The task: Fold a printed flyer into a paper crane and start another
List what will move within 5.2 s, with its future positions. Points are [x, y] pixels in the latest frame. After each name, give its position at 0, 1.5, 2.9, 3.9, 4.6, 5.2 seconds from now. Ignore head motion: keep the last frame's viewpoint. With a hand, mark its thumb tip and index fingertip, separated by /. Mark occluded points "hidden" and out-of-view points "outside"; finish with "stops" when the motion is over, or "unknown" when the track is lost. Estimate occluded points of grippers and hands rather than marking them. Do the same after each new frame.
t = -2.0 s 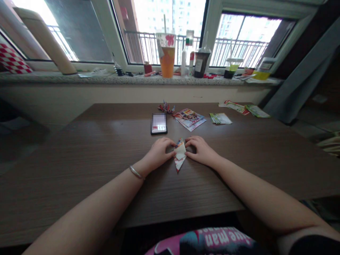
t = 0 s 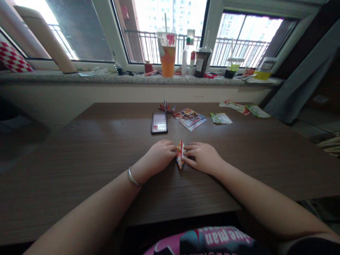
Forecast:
folded printed flyer (origami piece): [181, 154] [183, 147] [185, 148] [183, 148] stops
left hand: [175, 156]/[179, 157] [180, 164]/[185, 150] [182, 163]/[185, 149] [181, 152]/[180, 153] stops
right hand: [182, 159]/[184, 158] [190, 148]/[184, 147] [192, 150]/[189, 147] [185, 154]/[185, 150] stops

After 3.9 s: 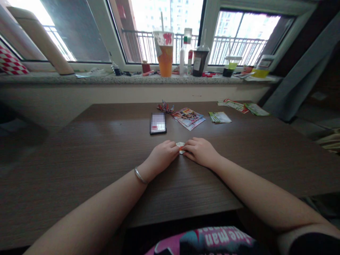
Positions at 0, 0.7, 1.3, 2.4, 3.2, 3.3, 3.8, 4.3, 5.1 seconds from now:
right hand: [183, 154]/[183, 151] [183, 153]/[185, 154] [182, 154]/[183, 152] [183, 156]/[188, 157] [183, 153]/[189, 156] [182, 154]/[189, 156] [183, 153]/[189, 156] [183, 154]/[188, 156] [186, 155]/[183, 156]

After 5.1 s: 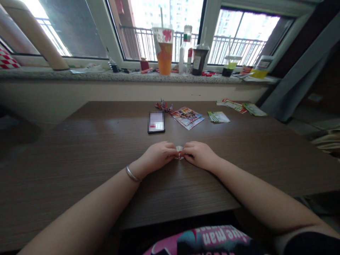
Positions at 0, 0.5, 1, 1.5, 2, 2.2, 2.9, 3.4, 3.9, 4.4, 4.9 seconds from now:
left hand: [175, 155]/[178, 156] [175, 157]/[178, 158] [172, 157]/[174, 160] [168, 159]/[174, 160] [169, 156]/[175, 157] [171, 156]/[177, 156] [173, 155]/[175, 153] [177, 158]/[181, 154] [178, 161]/[178, 158] [177, 157]/[176, 157] [178, 158]/[177, 156]

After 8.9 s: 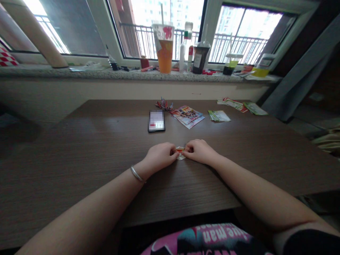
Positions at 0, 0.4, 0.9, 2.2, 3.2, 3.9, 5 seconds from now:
left hand: [179, 154]/[173, 157] [178, 155]/[173, 157] [178, 158]/[177, 159] [179, 154]/[175, 155] [176, 155]/[178, 154] [176, 154]/[181, 152] [171, 155]/[175, 154]
right hand: [182, 153]/[188, 156] [183, 157]/[183, 155] [182, 157]/[181, 158] [182, 153]/[187, 155] [185, 154]/[188, 153] [185, 151]/[183, 152] [189, 151]/[187, 153]

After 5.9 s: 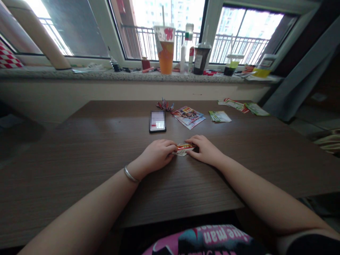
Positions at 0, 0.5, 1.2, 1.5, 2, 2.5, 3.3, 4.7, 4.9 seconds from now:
left hand: [173, 154]/[177, 153] [177, 154]/[180, 138] [175, 152]/[179, 142] [175, 152]/[179, 144] [178, 153]/[180, 152] [179, 157]/[180, 155] [178, 156]/[180, 156] [179, 155]/[176, 156] [179, 154]/[176, 156]
right hand: [188, 152]/[185, 144] [188, 153]/[186, 146] [187, 150]/[183, 144] [187, 151]/[186, 148] [188, 150]/[186, 151] [185, 153]/[184, 152] [185, 157]/[184, 155] stops

